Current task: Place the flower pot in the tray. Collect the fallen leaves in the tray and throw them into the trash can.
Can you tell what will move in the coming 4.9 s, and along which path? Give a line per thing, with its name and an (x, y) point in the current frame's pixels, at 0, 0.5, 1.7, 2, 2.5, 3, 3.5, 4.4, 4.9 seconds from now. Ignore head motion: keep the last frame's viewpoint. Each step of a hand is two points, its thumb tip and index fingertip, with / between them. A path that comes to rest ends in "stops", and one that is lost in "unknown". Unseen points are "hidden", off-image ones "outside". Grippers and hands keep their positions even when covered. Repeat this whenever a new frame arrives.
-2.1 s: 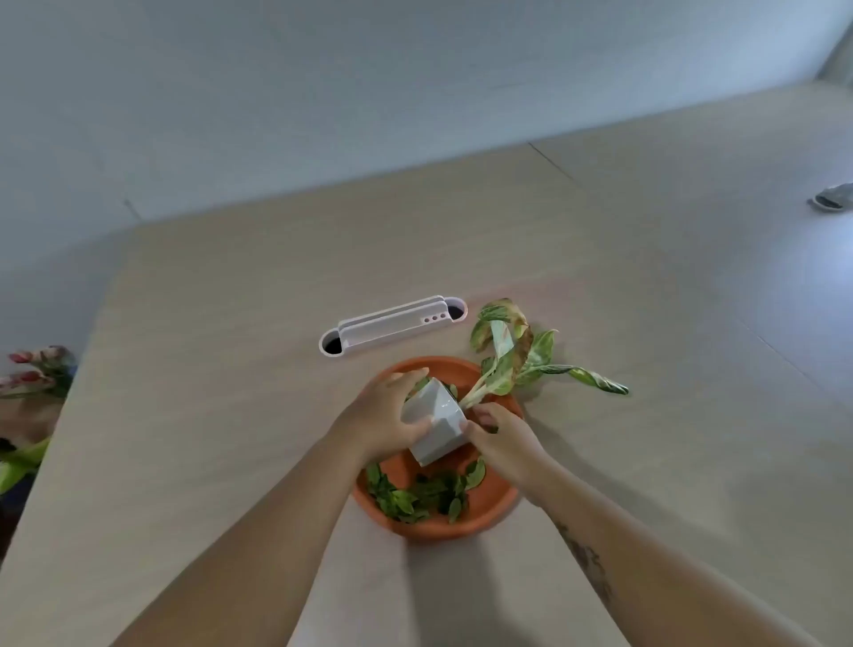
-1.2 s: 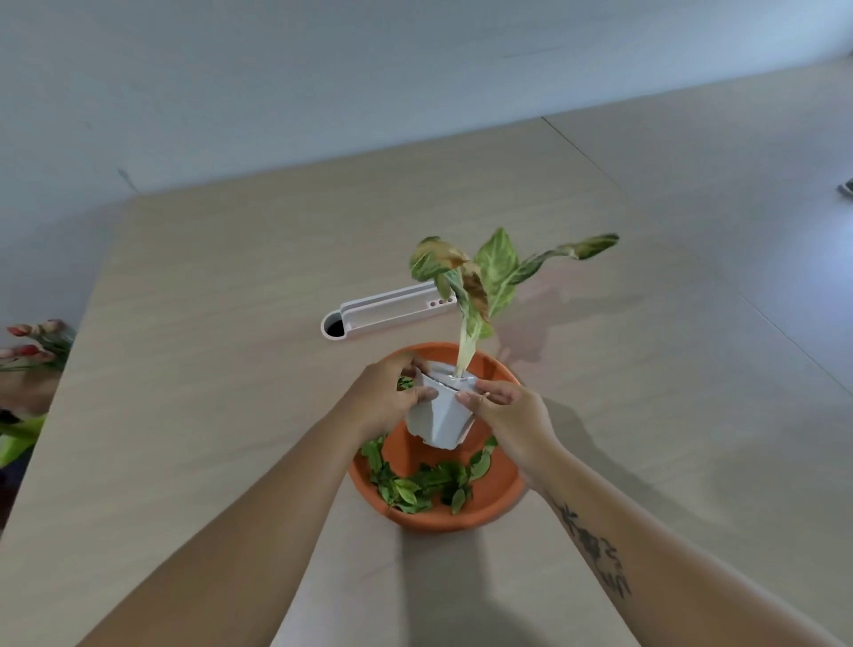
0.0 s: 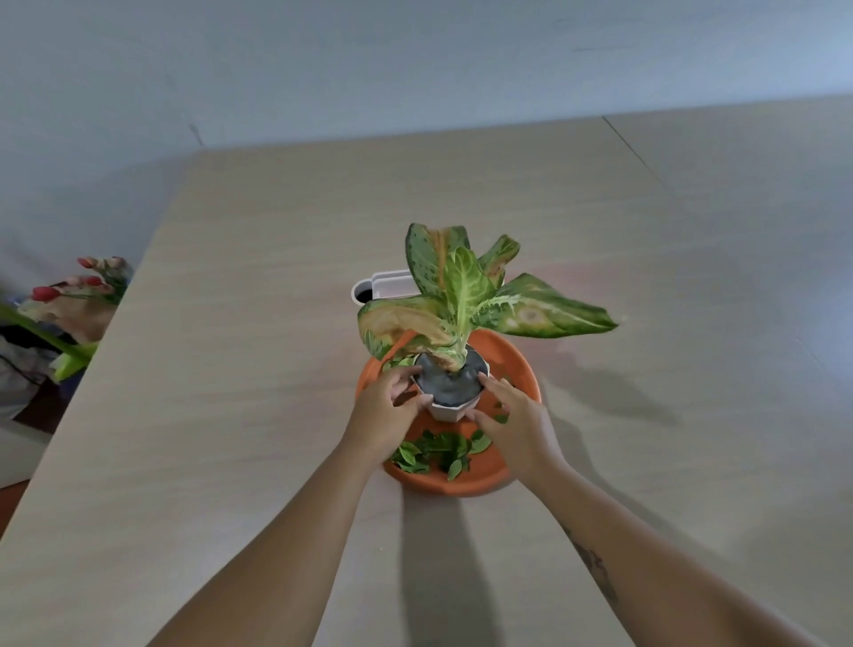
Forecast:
bunch of green leaves: (418, 454) (435, 449) (435, 454) (430, 448) (430, 443) (422, 435) (416, 428) (249, 521) outside
bunch of green leaves: (461, 451) (466, 448) (465, 458) (456, 453) (473, 431) (482, 418) (485, 419) (319, 480) outside
left hand: (433, 396)/(422, 367) (446, 437)/(412, 382) (432, 459)/(439, 432) (428, 466)/(435, 422) (432, 434)/(431, 428) (424, 432)/(425, 429) (418, 424)/(417, 416) (249, 537)/(250, 519) outside
right hand: (470, 411)/(481, 371) (475, 419)/(483, 369) (468, 470)/(456, 447) (449, 473)/(443, 429) (474, 428)/(468, 430) (472, 423)/(466, 418) (474, 424)/(470, 418) (303, 504)/(302, 502) outside

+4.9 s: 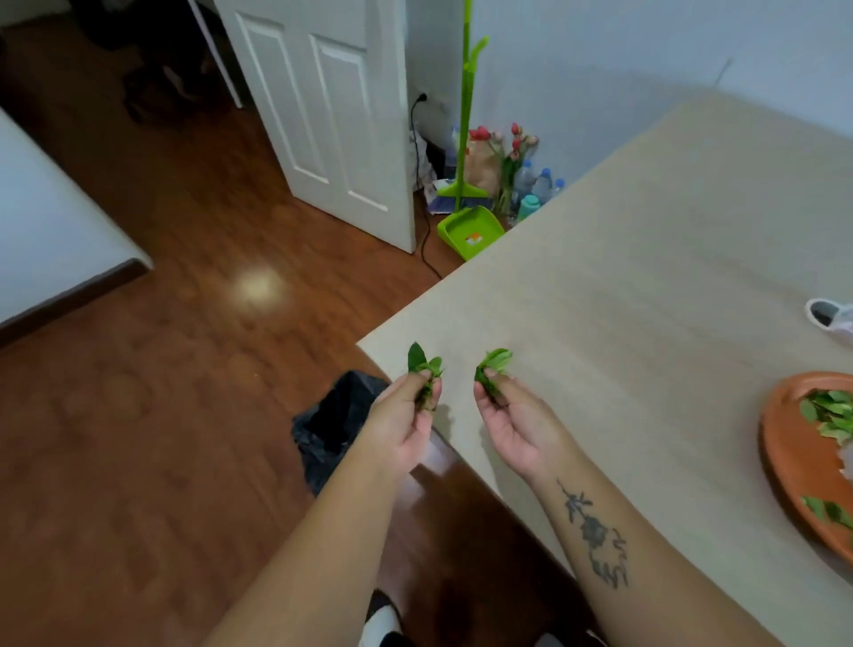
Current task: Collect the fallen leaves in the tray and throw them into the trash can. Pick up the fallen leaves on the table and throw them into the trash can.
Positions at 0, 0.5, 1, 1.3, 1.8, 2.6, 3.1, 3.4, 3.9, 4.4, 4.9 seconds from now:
bunch of green leaves: (424, 368) (285, 387) (295, 401) (319, 417) (342, 429) (342, 429) (342, 429) (342, 429) hidden hidden hidden
bunch of green leaves: (492, 368) (341, 361) (334, 389) (352, 405) (350, 422) (350, 422) (350, 422) (350, 422) hidden hidden hidden
single green leaf: hidden (563, 469) (563, 469) (563, 469) (563, 469) (563, 469) (582, 475) (610, 481) (642, 492) (680, 502) hidden
small sprig of green leaves: (826, 510) (826, 510) (826, 510) (826, 510) (826, 510) (826, 510) (826, 510) (826, 510) (826, 510) (826, 510) (799, 499)
small sprig of green leaves: outside outside outside outside outside outside outside outside (850, 536) (840, 540) (813, 510)
left hand: (431, 376)/(436, 367) (266, 385)/(274, 379) (287, 395)/(292, 392) (309, 412)/(312, 409) (298, 410)/(302, 411) (394, 375)/(396, 377) (575, 483)/(568, 469) (603, 478)/(596, 489) (613, 495)/(604, 482) (652, 491)/(661, 502) (809, 473)/(813, 466)
right hand: (484, 372)/(481, 366) (309, 362)/(307, 357) (319, 384)/(315, 381) (340, 401)/(339, 401) (337, 391)/(333, 391) (480, 396)/(475, 393) (705, 513)/(699, 507) outside/(848, 540) (847, 545)/outside outside/(848, 536) (827, 522)/(826, 514)

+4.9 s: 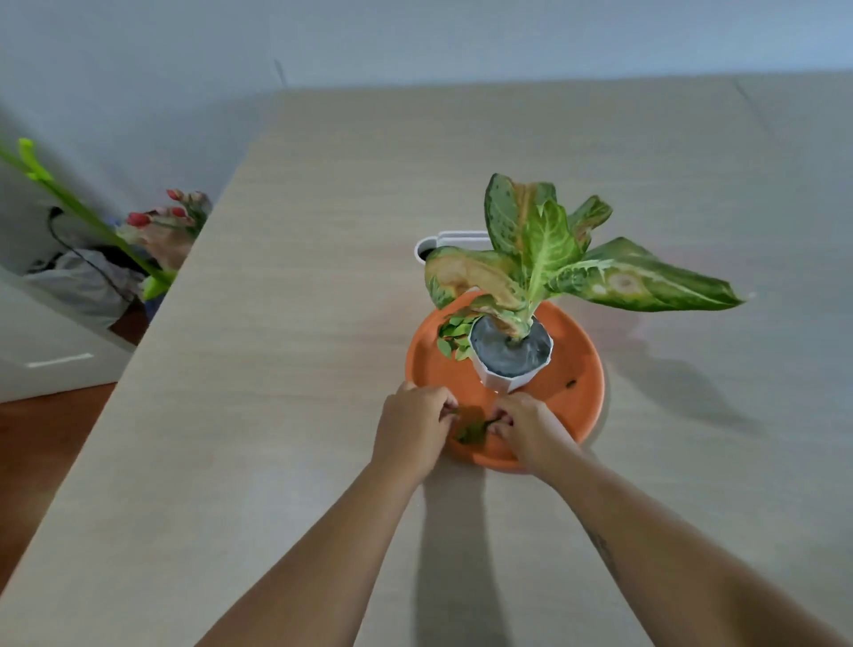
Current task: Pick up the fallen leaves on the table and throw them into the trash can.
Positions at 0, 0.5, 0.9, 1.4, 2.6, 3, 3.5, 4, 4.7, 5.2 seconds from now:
small sprig of green leaves: (467, 435) (474, 431) (475, 435) (473, 406) (464, 424) (472, 393) (461, 401) (299, 499) outside outside
small sprig of green leaves: (493, 423) (528, 438) (536, 422) (534, 429) hidden (602, 378) (531, 406) (351, 476) outside outside
left hand: (453, 415)/(456, 404) (467, 414)/(466, 427) (470, 431)/(470, 422) (468, 399)/(469, 402) (455, 422)/(457, 416) (474, 397)/(465, 397) (464, 405)/(467, 410) (296, 506)/(298, 508) outside outside
right hand: (497, 433)/(494, 425) (543, 441)/(536, 435) (547, 419)/(542, 423) (541, 420)/(540, 423) (591, 373)/(574, 378) (598, 379)/(597, 396) (528, 403)/(524, 408) (344, 481)/(343, 490) outside outside

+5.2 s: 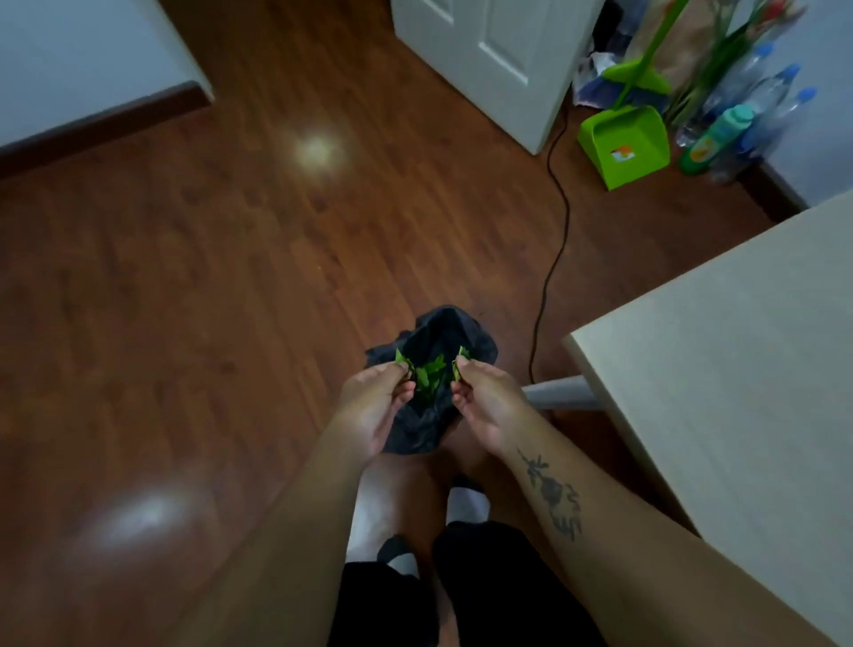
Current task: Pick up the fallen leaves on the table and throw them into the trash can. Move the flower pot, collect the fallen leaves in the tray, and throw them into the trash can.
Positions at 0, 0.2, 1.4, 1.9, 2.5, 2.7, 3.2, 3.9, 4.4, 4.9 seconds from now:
left hand: (405, 368)/(409, 369) (409, 360)/(414, 364) (397, 347)/(407, 360) outside outside outside outside outside outside outside
right hand: (456, 362)/(456, 367) (448, 355)/(448, 359) (502, 338)/(481, 346) outside outside outside outside outside outside outside

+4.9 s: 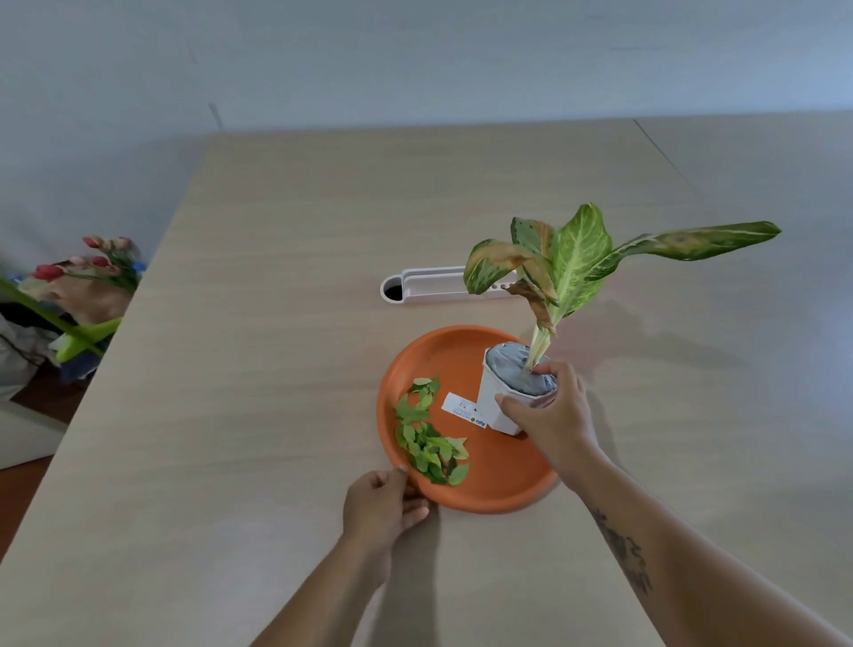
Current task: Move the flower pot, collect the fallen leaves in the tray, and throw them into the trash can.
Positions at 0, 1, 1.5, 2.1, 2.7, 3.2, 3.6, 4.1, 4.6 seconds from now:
white pot with leafy plant: (514, 387) (475, 369) (470, 378) stops
bunch of light green leaves: (414, 411) (414, 411) (414, 411) (462, 463) (458, 457) (465, 452) (450, 425) (429, 427) (358, 467)
bunch of light green leaves: (440, 458) (440, 458) (440, 458) (515, 469) (511, 460) (513, 453) (534, 424) (527, 435) (444, 473)
left hand: (403, 470)/(411, 488) (415, 476)/(422, 489) (401, 460)/(387, 460) (463, 474)/(456, 433) (465, 470)/(459, 435) (449, 462)/(455, 451) (453, 438)/(448, 433) (440, 439)/(442, 431) (368, 477)/(368, 469)
right hand: (499, 398)/(532, 369) (456, 397)/(488, 357) (459, 411)/(498, 360) (498, 475)/(486, 446) (496, 471)/(486, 439) (505, 447)/(497, 443) (506, 421)/(503, 422) (503, 421)/(492, 418) (433, 448)/(427, 444)

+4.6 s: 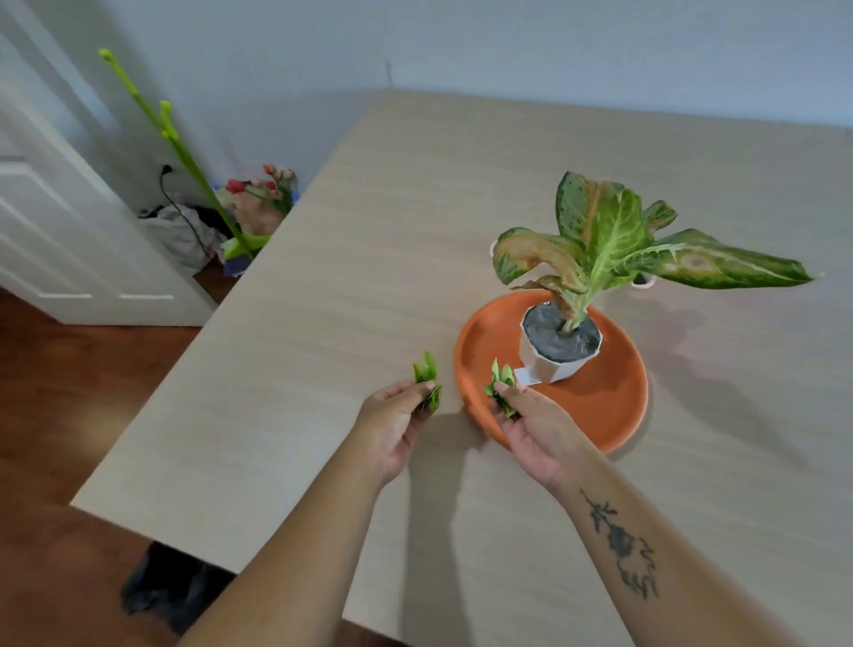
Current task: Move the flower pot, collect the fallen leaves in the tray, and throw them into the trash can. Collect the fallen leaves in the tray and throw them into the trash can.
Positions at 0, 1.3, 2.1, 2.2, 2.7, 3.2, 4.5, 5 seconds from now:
bunch of light green leaves: (428, 379) outside (164, 570) (164, 570) (164, 570) hidden hidden hidden
bunch of light green leaves: (503, 387) (32, 558) (175, 552) (175, 552) (175, 552) hidden hidden hidden
left hand: (434, 388)/(435, 381) outside (130, 576)/(135, 575) (113, 571)/(111, 575) outside (93, 510)/(96, 523) (453, 390)/(453, 355) (453, 391)/(451, 353)
right hand: (497, 383)/(492, 379) (12, 567)/(19, 563) (165, 533)/(162, 536) (148, 531)/(141, 536) outside (221, 493)/(214, 494) (468, 375)/(469, 352) (483, 396)/(480, 369)

